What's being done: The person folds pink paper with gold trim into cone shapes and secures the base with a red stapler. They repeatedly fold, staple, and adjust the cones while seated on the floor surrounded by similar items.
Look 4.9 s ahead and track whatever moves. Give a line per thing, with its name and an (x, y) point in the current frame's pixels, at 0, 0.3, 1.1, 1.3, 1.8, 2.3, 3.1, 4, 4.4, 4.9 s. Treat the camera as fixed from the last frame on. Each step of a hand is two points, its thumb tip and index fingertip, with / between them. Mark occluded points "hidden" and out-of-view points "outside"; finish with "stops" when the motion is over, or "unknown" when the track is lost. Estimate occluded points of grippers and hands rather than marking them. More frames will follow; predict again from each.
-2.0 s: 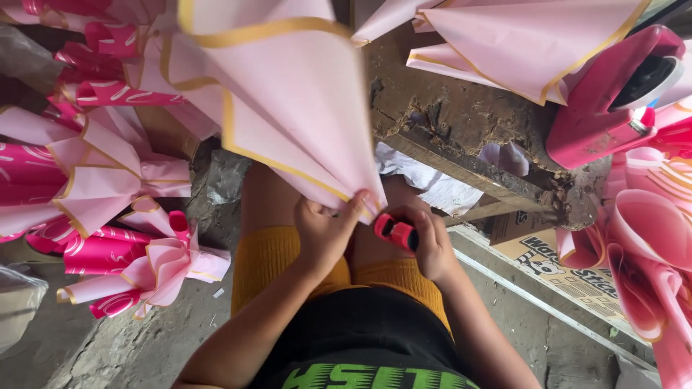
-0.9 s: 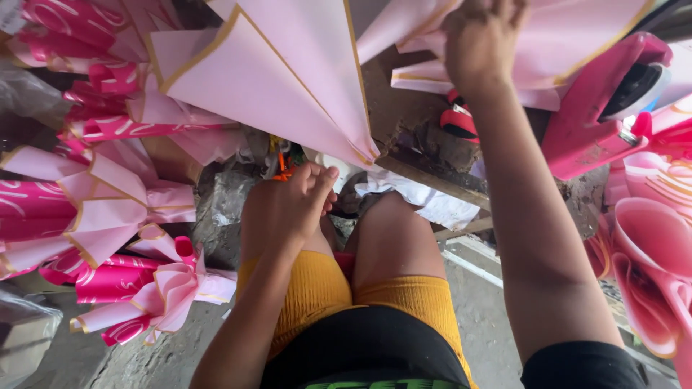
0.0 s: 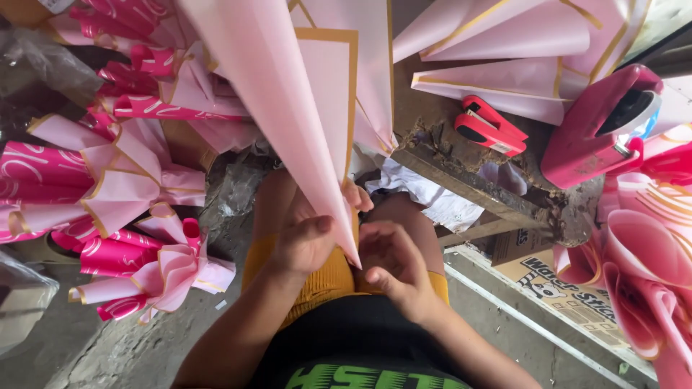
red stapler: (490, 126) (490, 126) (490, 126) (490, 126) (490, 126) (490, 126) (490, 126) (455, 184) (390, 239) (386, 231)
pink gold-trimmed paper fan: (362, 65) (362, 65) (325, 60) (335, 59) (315, 98) (319, 97) (319, 110) (322, 109) (321, 116) (311, 117)
pink gold-trimmed paper cone: (292, 113) (246, 149) (241, 143) (255, 138) (261, 130) (268, 137) (281, 153) (286, 148) (289, 145) (288, 152)
left hand: (328, 228)/(338, 186) (331, 241)/(359, 193) (329, 214)/(309, 202) (338, 205)/(317, 187) (347, 188)/(326, 171) (362, 200)/(329, 173) (357, 199)/(322, 172) (357, 201)/(328, 175) (365, 201)/(329, 175) (365, 207)/(332, 179)
right hand: (366, 273)/(364, 224) (368, 257)/(365, 252) (391, 156)/(384, 168) (413, 155)/(405, 173) (382, 195)/(380, 206) (379, 196)/(379, 207) (370, 209)/(373, 212) (475, 184)/(462, 158) (412, 209)/(384, 221) (404, 209)/(390, 231)

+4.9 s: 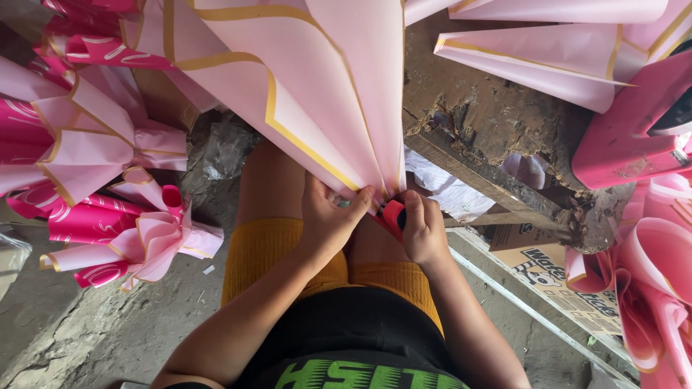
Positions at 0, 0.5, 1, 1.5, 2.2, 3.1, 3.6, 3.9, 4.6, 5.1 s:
red stapler: (394, 218) (392, 216) (484, 162) (557, 139) stops
pink gold-trimmed paper fan: (319, 86) (311, 93) (307, 56) (339, 15) (353, 9) (336, 22) (336, 22) (336, 22) (347, 17) (381, 65)
pink gold-trimmed paper cone: (287, 121) (291, 125) (264, 61) (284, 33) hidden hidden hidden hidden hidden hidden
pink gold-trimmed paper cone: (543, 62) (543, 62) (543, 62) (543, 62) (683, 43) (376, 280) (188, 216) (176, 218) (155, 101) (255, 115)
left hand: (374, 192)/(336, 156) (377, 197)/(341, 162) (372, 144)/(328, 102) (394, 111)/(353, 89) (369, 95)/(353, 67) (331, 331)/(364, 300) (321, 289)/(344, 241) (317, 276)/(331, 231) (321, 195)/(279, 167) (362, 182)/(326, 151)
right hand: (416, 194)/(397, 215) (420, 198)/(400, 219) (511, 156)/(481, 158) (532, 67)/(546, 43) outside outside/(434, 380) (406, 317)/(351, 302) (381, 295)/(373, 304) (382, 125)/(386, 120) (390, 202)/(389, 202)

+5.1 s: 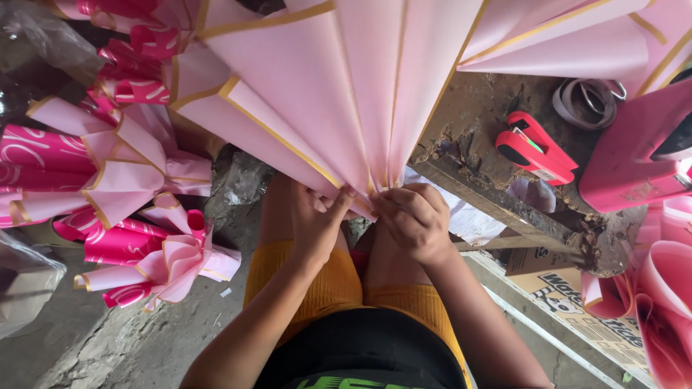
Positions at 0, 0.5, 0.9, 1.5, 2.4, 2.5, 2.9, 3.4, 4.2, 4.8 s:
red stapler: (535, 149) (535, 149) (535, 149) (535, 149) (535, 149) (535, 149) (535, 149) (535, 149) (404, 228) (401, 227)
pink gold-trimmed paper fan: (357, 81) (343, 96) (335, 99) (331, 110) (336, 115) (337, 115) (336, 117) (329, 120) (326, 124) (318, 124)
pink gold-trimmed paper cone: (259, 130) (255, 137) (254, 144) (259, 151) (266, 156) (266, 156) (276, 151) (270, 155) (262, 163) (261, 155)
left hand: (352, 186)/(322, 161) (352, 187)/(307, 160) (361, 194)/(315, 166) (360, 192)/(319, 163) (368, 200)/(331, 177) (368, 200)/(331, 178) (369, 200)/(333, 173) (365, 198)/(356, 187) (374, 204)/(339, 180) (372, 203)/(336, 177)
right hand: (377, 204)/(377, 204) (398, 217)/(391, 201) (385, 203)/(382, 212) (387, 202)/(385, 210) (395, 201)/(382, 212) (386, 205)/(381, 215) (386, 205)/(385, 213) (485, 146)/(530, 112) (421, 196)/(390, 202) (419, 197)/(397, 211)

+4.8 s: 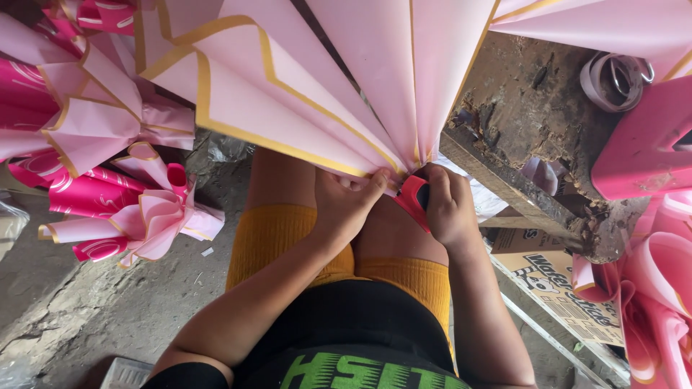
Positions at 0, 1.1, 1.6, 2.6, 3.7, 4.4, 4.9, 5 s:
red stapler: (414, 201) (423, 221) (392, 250) (428, 220) (420, 216) (453, 211) (576, 110) (552, 134)
pink gold-trimmed paper fan: (346, 76) (356, 77) (408, 92) (407, 85) (382, 82) (383, 67) (436, 37) (423, 52)
pink gold-trimmed paper cone: (270, 108) (290, 104) hidden hidden hidden hidden hidden hidden
left hand: (391, 174)/(351, 141) (387, 183)/(352, 144) (380, 203)/(350, 165) (403, 207)/(399, 189) (418, 180)/(399, 165) (408, 155)/(388, 150) (450, 128)/(433, 118) (438, 143)/(426, 137)
right hand: (438, 170)/(412, 184) (445, 178)/(412, 186) (362, 249)/(372, 219) (418, 221)/(419, 197) (409, 229)/(420, 200) (445, 230)/(455, 202) (550, 105)/(616, 79) (546, 127)/(582, 123)

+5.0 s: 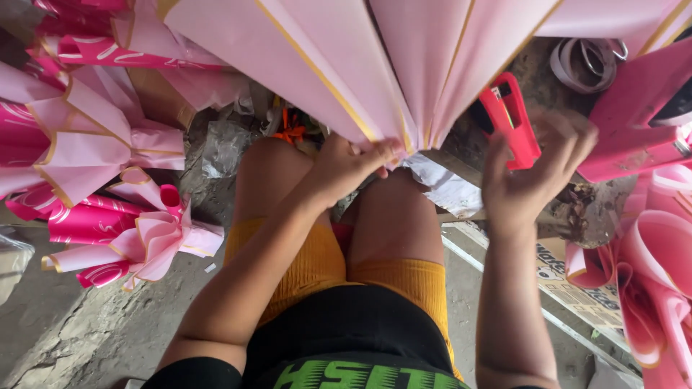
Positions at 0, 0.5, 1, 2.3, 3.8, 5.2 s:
red stapler: (510, 122) (510, 122) (510, 122) (510, 122) (510, 122) (508, 100)
pink gold-trimmed paper fan: (373, 59) (372, 75) (363, 75) (412, 78) (363, 72) (358, 58)
left hand: (397, 147)/(389, 141) (400, 162)/(393, 163) (394, 163)/(386, 176) (365, 180)/(356, 163) (375, 159)/(361, 146) (369, 153)/(353, 138)
right hand: (498, 122)/(532, 115) (397, 180)/(404, 183) (424, 187)/(417, 190) (402, 166)/(401, 179) (380, 161)/(380, 169) (481, 110)/(530, 90)

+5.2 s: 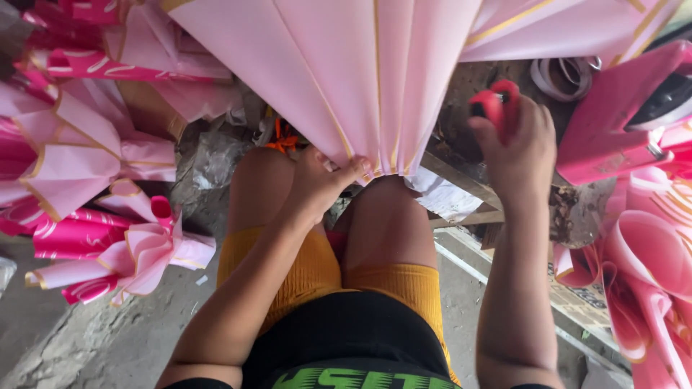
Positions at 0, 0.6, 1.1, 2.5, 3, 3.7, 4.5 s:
red stapler: (495, 108) (404, 214) (407, 215) (404, 210) (399, 214) (515, 107) (519, 111)
pink gold-trimmed paper fan: (351, 70) (367, 86) (369, 90) (367, 93) (366, 86) (352, 63) (324, 46)
left hand: (364, 161)/(348, 147) (374, 174)/(361, 161) (377, 179)/(364, 166) (381, 180)/(368, 174) (373, 170)/(360, 163) (358, 160)/(350, 150) (379, 151)/(377, 158)
right hand: (470, 118)/(515, 99) (420, 163)/(397, 212) (423, 167)/(406, 205) (427, 176)/(404, 211) (421, 180)/(400, 221) (514, 95)/(540, 74) (393, 73)/(445, 24)

